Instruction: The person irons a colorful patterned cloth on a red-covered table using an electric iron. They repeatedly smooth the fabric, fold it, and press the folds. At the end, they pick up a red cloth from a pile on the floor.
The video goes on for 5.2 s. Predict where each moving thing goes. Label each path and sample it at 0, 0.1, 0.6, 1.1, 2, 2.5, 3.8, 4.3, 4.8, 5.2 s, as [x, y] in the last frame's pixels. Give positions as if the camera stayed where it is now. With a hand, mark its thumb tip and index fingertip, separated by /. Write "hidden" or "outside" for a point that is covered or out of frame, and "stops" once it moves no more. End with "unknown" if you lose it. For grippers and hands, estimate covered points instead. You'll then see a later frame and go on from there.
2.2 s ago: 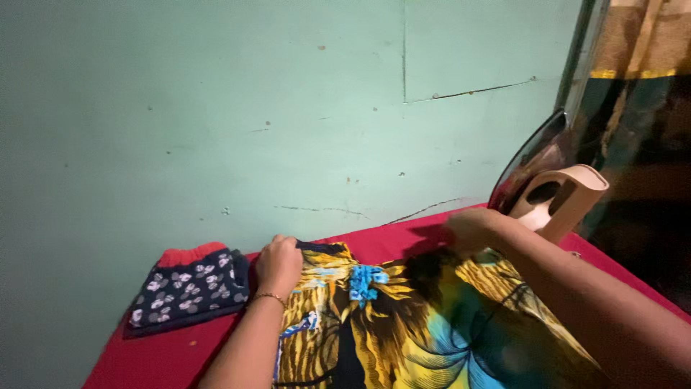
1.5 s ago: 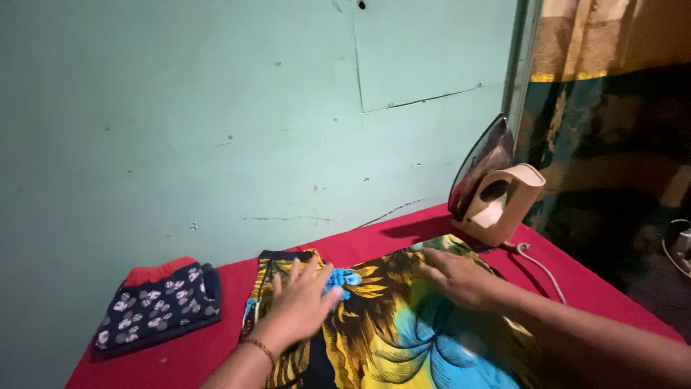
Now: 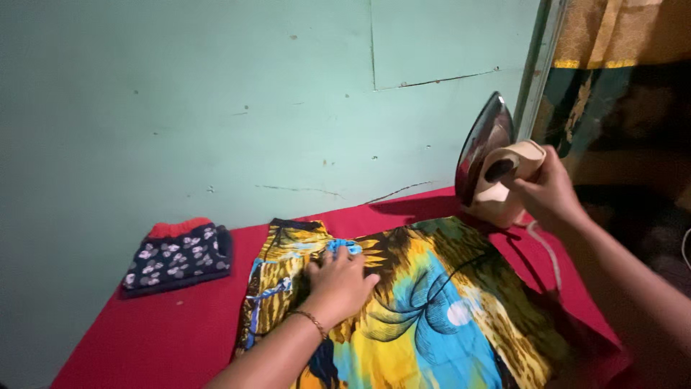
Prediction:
cream electric iron: [496, 173] [492, 163] [449, 247] [405, 270] [405, 283] [360, 265] [362, 246] [427, 237] [443, 265] [440, 254]
left hand: [377, 277]/[359, 256] [366, 279]/[351, 252] [310, 275]/[303, 249] [285, 271]/[280, 252] [277, 267]/[274, 250] [271, 272]/[270, 252] [265, 276]/[267, 250] [264, 277]/[267, 252] [354, 277]/[348, 257] [355, 282]/[347, 254]
right hand: [504, 176]/[520, 152] [502, 167]/[514, 144] [406, 244]/[405, 210] [366, 286]/[363, 243] [368, 303]/[343, 245] [317, 276]/[320, 233] [322, 255]/[326, 218] [385, 241]/[392, 206] [406, 278]/[398, 229] [399, 260]/[407, 222]

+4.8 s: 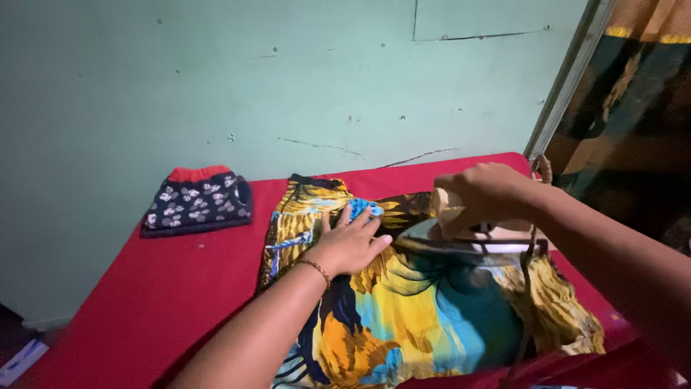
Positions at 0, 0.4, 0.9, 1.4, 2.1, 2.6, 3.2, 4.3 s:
cream electric iron: [479, 233] [476, 220] [469, 198] [506, 231] [497, 222] [532, 239] [536, 234] [349, 204]
left hand: [386, 238]/[378, 218] [386, 242]/[377, 215] [387, 242]/[378, 214] [386, 244]/[378, 213] [387, 241]/[379, 213] [389, 242]/[380, 214] [387, 242]/[378, 214] [327, 246]/[294, 233]
right hand: [445, 241]/[438, 191] [439, 222]/[447, 185] [432, 183]/[449, 156] [479, 206]/[460, 190] [479, 180]/[458, 168] [505, 190]/[491, 183] [513, 187]/[504, 184] [307, 197]/[319, 170]

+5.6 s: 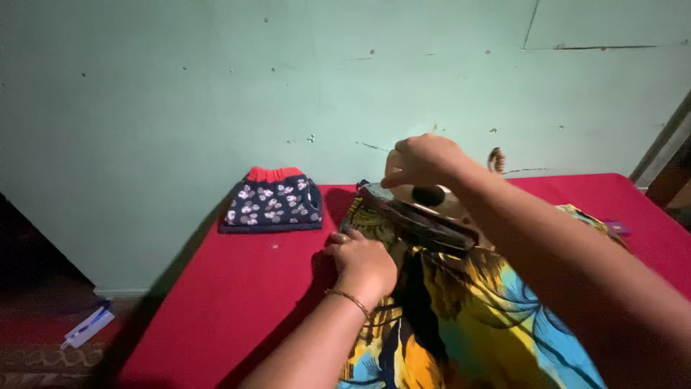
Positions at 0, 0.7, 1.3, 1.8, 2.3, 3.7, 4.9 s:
cream electric iron: [430, 209] [436, 244] [451, 258] [435, 277] [470, 293] [459, 260] [554, 280]
left hand: [380, 257]/[361, 244] [341, 215]/[338, 219] [335, 229]/[337, 226] [339, 231]/[341, 231] [342, 226]/[340, 230] [339, 225]/[339, 226] [406, 252]/[390, 223]
right hand: [384, 189]/[403, 166] [388, 238]/[400, 195] [399, 245]/[410, 213] [390, 282]/[389, 237] [428, 299]/[411, 255] [409, 259]/[414, 211] [498, 264]/[505, 231]

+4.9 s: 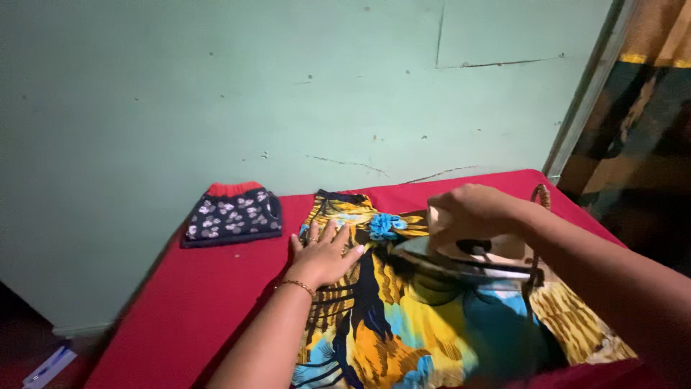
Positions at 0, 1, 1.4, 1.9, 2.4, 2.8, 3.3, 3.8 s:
cream electric iron: [475, 255] [522, 271] [529, 228] [563, 227] [572, 149] [549, 145] [552, 152] [552, 152]
yellow and blue patterned garment: [426, 305] [426, 305] [426, 305] [426, 305] [426, 305] [426, 305] [426, 305] [419, 278]
left hand: [361, 247]/[346, 223] [361, 246]/[345, 220] [362, 245]/[347, 220] [363, 247]/[346, 220] [363, 246]/[346, 220] [364, 244]/[348, 218] [354, 235]/[337, 216] [332, 208]/[318, 203]
right hand: [431, 247]/[437, 220] [472, 250]/[485, 220] [484, 197]/[498, 197] [523, 185]/[545, 191] [596, 110]/[603, 117] [578, 129]/[587, 128] [584, 144]/[607, 130] [479, 208]/[456, 194]

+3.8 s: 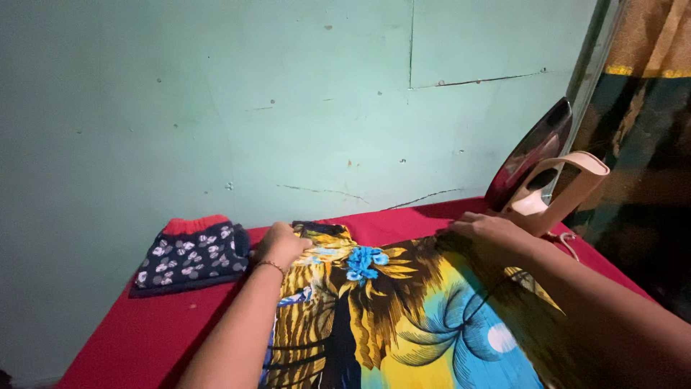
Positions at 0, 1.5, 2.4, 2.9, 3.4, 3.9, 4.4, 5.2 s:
cream electric iron: [542, 178] [542, 178] [542, 178] [542, 178] [542, 178] [542, 178] [556, 177] [492, 260]
yellow and blue patterned garment: [408, 322] [401, 331] [389, 311] [384, 320] [387, 328] [381, 314] stops
left hand: [309, 245]/[294, 239] [280, 262]/[276, 263] [311, 305]/[309, 288] outside outside [266, 346]/[260, 338] outside/[434, 351] outside/[525, 373]
right hand: [471, 241]/[445, 225] [505, 241]/[491, 229] [460, 255]/[458, 235] outside/[441, 358] outside [585, 341]/[562, 330] [570, 194]/[600, 182] [458, 262]/[466, 226]

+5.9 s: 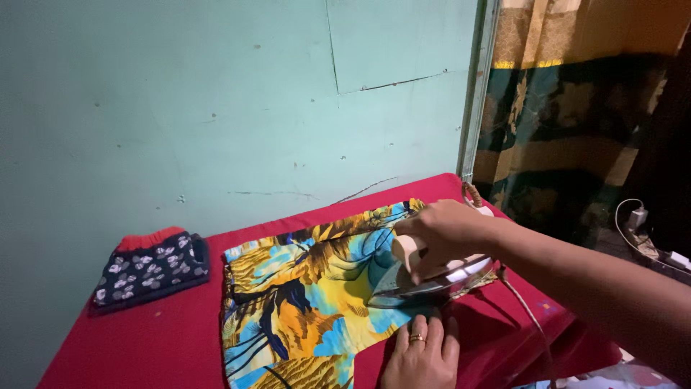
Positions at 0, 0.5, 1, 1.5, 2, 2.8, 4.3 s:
cream electric iron: [434, 270] [414, 237] [424, 255] [409, 288] [378, 302] [379, 285] [415, 245]
left hand: [448, 344]/[445, 321] [447, 346]/[445, 320] [444, 349]/[442, 322] [448, 359]/[444, 330] [440, 368]/[441, 349] [394, 356]/[380, 333] [388, 359]/[377, 325]
right hand: [419, 282]/[407, 245] [383, 248]/[389, 212] [397, 267]/[398, 233] [392, 294]/[381, 262] [360, 317]/[349, 269] [352, 295]/[341, 245] [382, 251]/[391, 219]

